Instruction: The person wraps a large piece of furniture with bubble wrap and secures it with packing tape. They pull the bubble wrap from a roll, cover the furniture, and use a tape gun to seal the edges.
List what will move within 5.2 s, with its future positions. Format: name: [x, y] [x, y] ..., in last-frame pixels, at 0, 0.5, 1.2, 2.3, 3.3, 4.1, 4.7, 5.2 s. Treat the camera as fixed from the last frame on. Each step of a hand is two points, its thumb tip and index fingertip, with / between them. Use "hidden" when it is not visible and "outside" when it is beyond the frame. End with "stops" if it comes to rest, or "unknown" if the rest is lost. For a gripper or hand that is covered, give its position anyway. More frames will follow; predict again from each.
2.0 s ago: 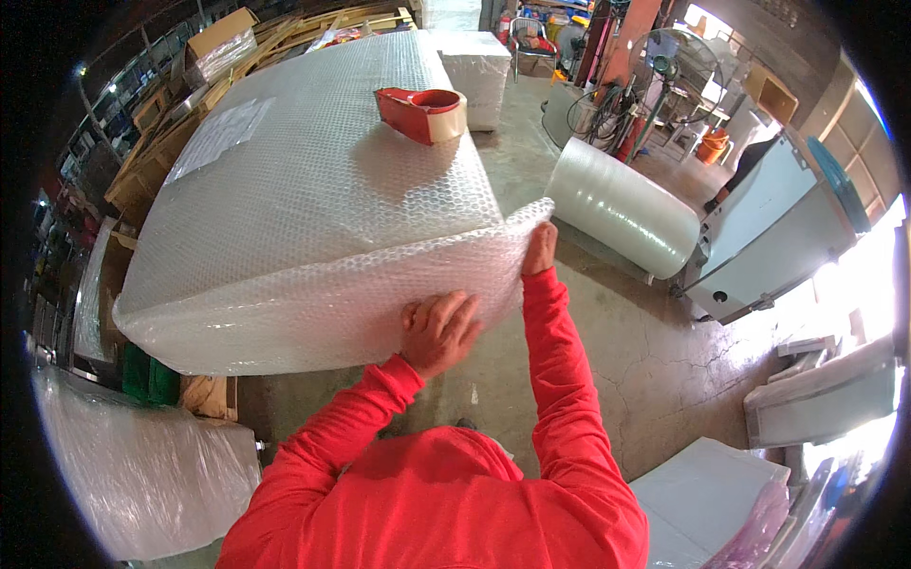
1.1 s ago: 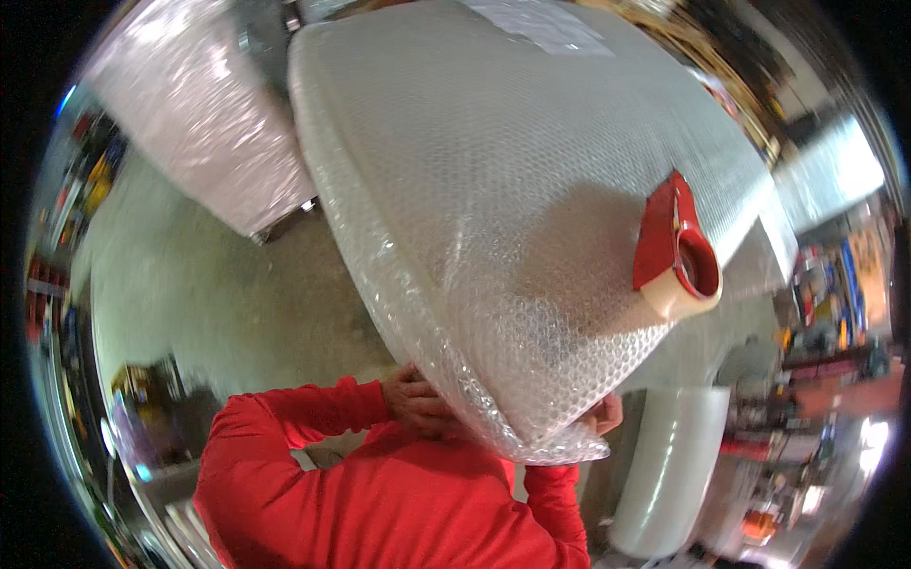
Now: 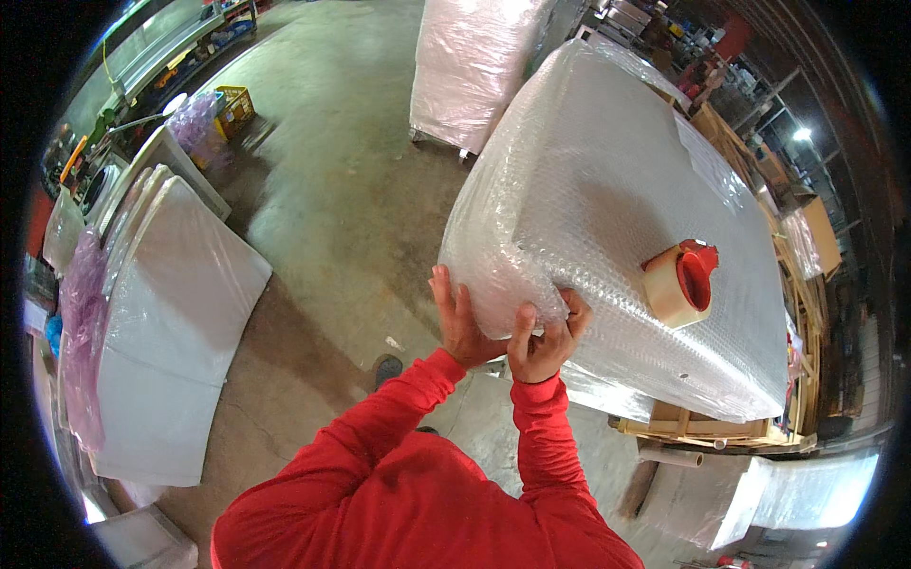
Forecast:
red tape dispenser with tape roll: [680, 282] [680, 282] [680, 282] [720, 305] [540, 327] [538, 337] [539, 350] [536, 380]
left hand: [517, 322]/[458, 284] [507, 311]/[473, 280] [518, 307]/[475, 282] [521, 323]/[493, 301] [479, 342]/[472, 288] [492, 295]/[486, 285] [502, 290]/[489, 284] [511, 304]/[493, 291]
right hand: [522, 307]/[535, 298] [650, 481]/[679, 458] unknown

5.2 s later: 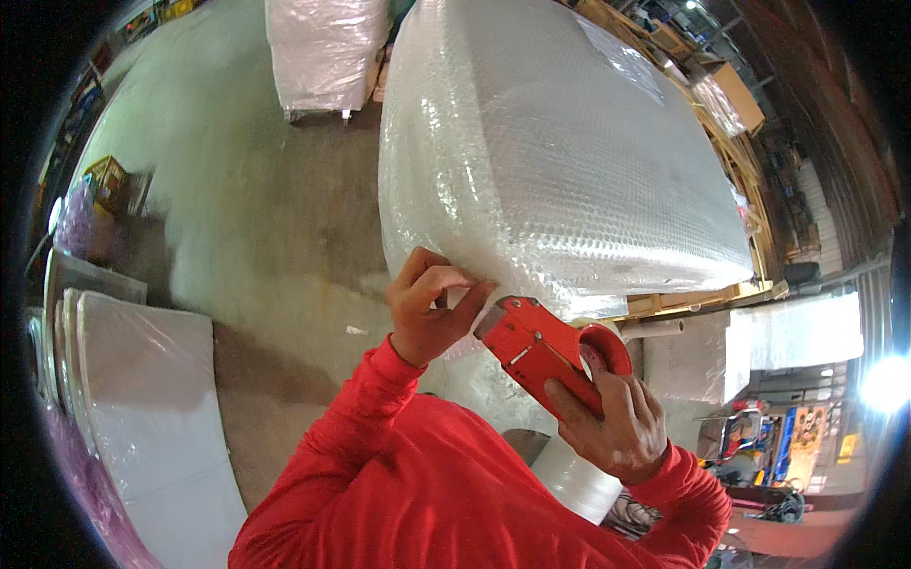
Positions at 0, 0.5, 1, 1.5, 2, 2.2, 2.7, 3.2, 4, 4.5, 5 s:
red tape dispenser with tape roll: [548, 356] [570, 370] [629, 377] [604, 307] [626, 335] [659, 358] [543, 421] [522, 453] [424, 420] [538, 324] [571, 331]
left hand: [488, 285]/[467, 282] [500, 301]/[479, 297] [484, 291]/[466, 292] [543, 366]/[563, 352] [552, 295]/[573, 285] [540, 293]/[560, 274] [524, 371]/[534, 349] [484, 323]/[475, 317] [367, 395]/[378, 391] [389, 286]/[391, 264] [496, 317]/[527, 293]
right hand: [578, 400]/[549, 379] [581, 416]/[572, 403] [635, 396]/[641, 382] [618, 343]/[597, 321] [618, 375]/[612, 337] [620, 378]/[626, 348] [538, 442]/[561, 408] [519, 475]/[539, 451] [453, 452]/[439, 438] [549, 353]/[529, 339] [573, 368]/[564, 343]

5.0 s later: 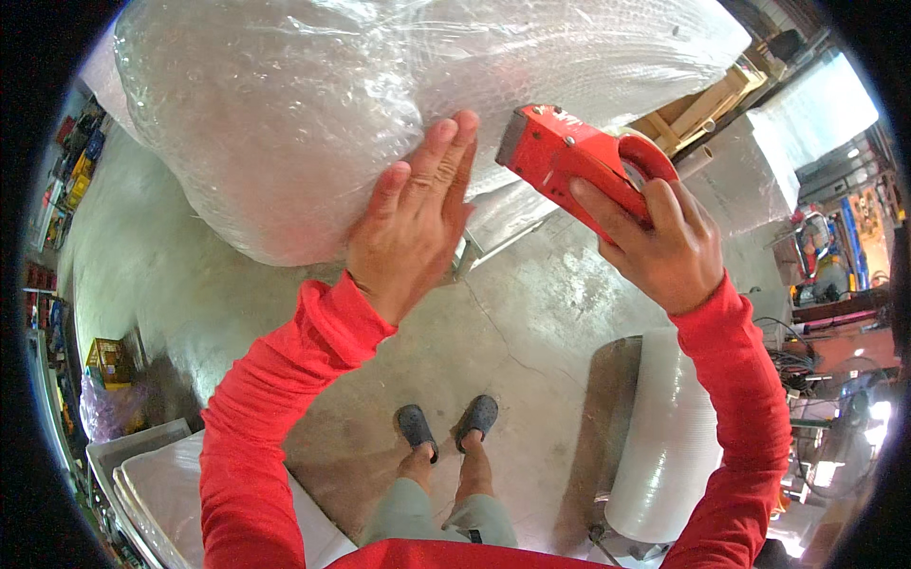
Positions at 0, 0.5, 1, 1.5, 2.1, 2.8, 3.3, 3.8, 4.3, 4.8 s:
red tape dispenser with tape roll: [584, 168] [694, 246] [487, 414] [487, 344] [416, 267] [411, 298] [488, 441] [561, 418] [503, 448] [468, 384]
left hand: [462, 217]/[472, 146] [483, 194]/[477, 118] [455, 359]/[464, 366] [457, 162]/[426, 156] outside [339, 240]/[372, 214] [330, 231]/[362, 203] [415, 107]/[375, 90] [417, 405]/[442, 407] [326, 63]/[316, 77]
right hand: [624, 230]/[583, 190] [651, 276]/[655, 262] [482, 465]/[537, 409] [468, 397]/[519, 338] [426, 320]/[443, 244] [388, 324]/[410, 261] [489, 455]/[493, 416] [554, 444]/[576, 407] [532, 489]/[534, 408] [440, 448]/[503, 352]

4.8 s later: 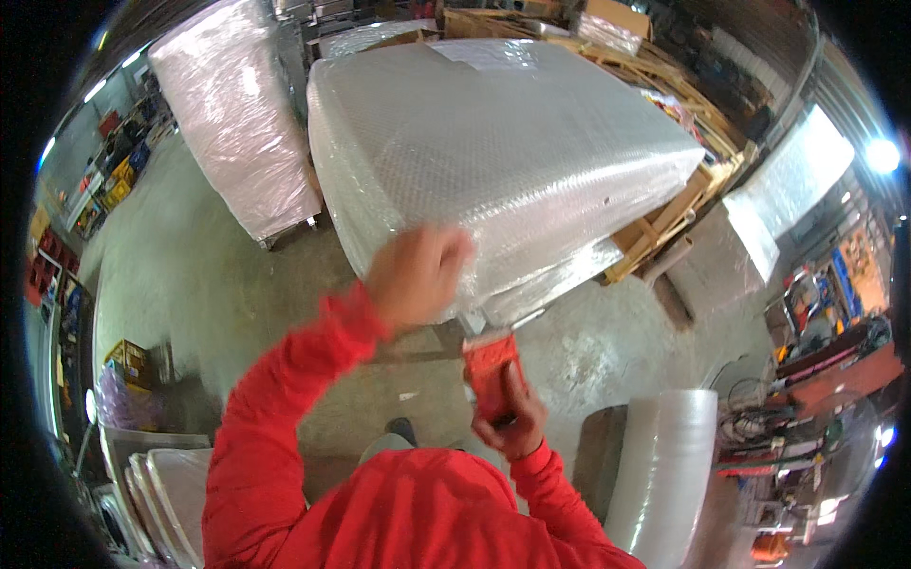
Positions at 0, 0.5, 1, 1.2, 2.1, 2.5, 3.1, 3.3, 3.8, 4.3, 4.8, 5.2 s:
red tape dispenser with tape roll: [492, 377] [477, 322] [439, 344] [427, 321] [522, 215] [467, 150] [478, 320] [445, 331] [461, 410] [360, 331] [320, 215] [297, 137]
left hand: [459, 257]/[451, 258] [469, 228]/[484, 192] [479, 297]/[484, 270] [402, 328]/[430, 320] [374, 292]/[387, 271] [389, 290]/[405, 273] [371, 288]/[392, 285] [376, 291]/[397, 292] [361, 364]/[387, 377] [383, 223]/[383, 215] [378, 209]/[394, 212] [325, 103]/[343, 104]
right hand: [476, 412]/[507, 361] [479, 367]/[491, 308] [431, 368]/[440, 330] [418, 360]/[433, 325] [486, 250]/[573, 218] [445, 190]/[497, 126] [452, 333]/[503, 332] [435, 349]/[480, 340] [449, 436]/[491, 399] [346, 363]/[377, 312] [299, 245]/[339, 197] [282, 158]/[315, 126]

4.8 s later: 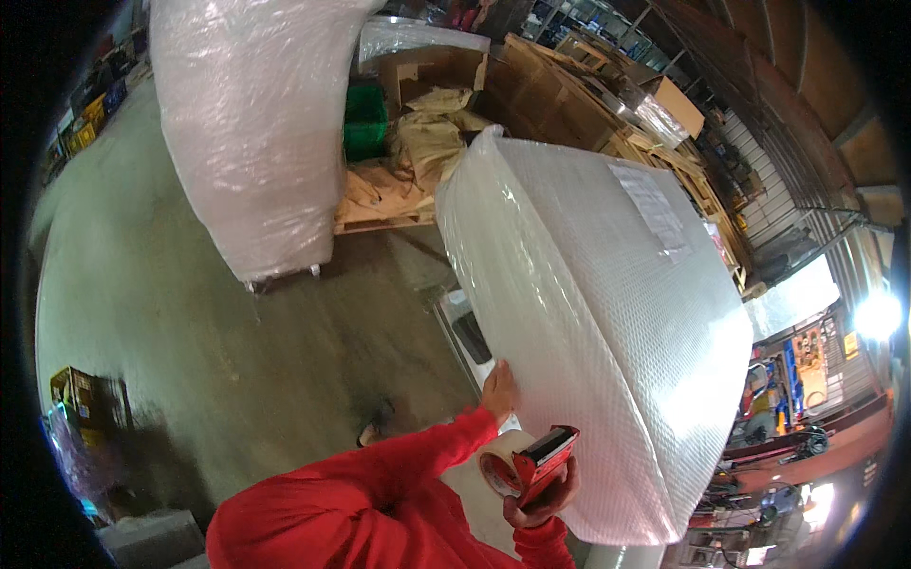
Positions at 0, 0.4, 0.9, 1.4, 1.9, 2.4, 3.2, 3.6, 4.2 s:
red tape dispenser with tape roll: [528, 465] [452, 295] [399, 149] [490, 152] [512, 157] [466, 135] [518, 170] [514, 146] [483, 141]
left hand: [491, 363]/[508, 368] [438, 180]/[454, 184] [469, 220]/[486, 231] [530, 135]/[507, 150] [541, 166]/[535, 169] [430, 152]/[440, 166] [454, 148]/[457, 178] [507, 159]/[486, 156] [535, 161]/[534, 174]
right hand: [498, 498]/[570, 460] [437, 344]/[490, 287] [378, 170]/[432, 147] [454, 148]/[501, 160] [490, 146]/[513, 152] [468, 124]/[440, 138] [512, 156]/[491, 180] [507, 131]/[500, 159] [490, 133]/[468, 155]

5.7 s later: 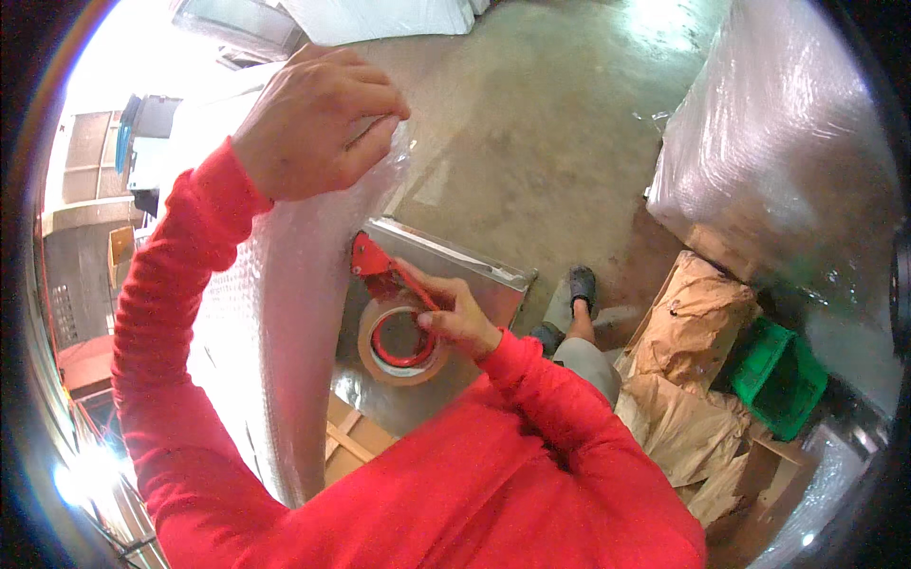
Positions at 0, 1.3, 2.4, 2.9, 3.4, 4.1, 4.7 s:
red tape dispenser with tape roll: [394, 313] [508, 325] [481, 245] [460, 207] [535, 277] [459, 199] [479, 200]
left hand: [374, 127]/[386, 111] [389, 344]/[379, 338] [301, 190]/[288, 176] [371, 227]/[369, 211] [455, 248]/[484, 248] [301, 136]/[282, 132] [381, 162]/[369, 155]
right hand: [422, 318]/[398, 255] [517, 376]/[538, 283] [498, 277]/[468, 229] [462, 260]/[437, 222] [569, 311]/[538, 261] [495, 240]/[453, 182] [494, 239]/[468, 189]

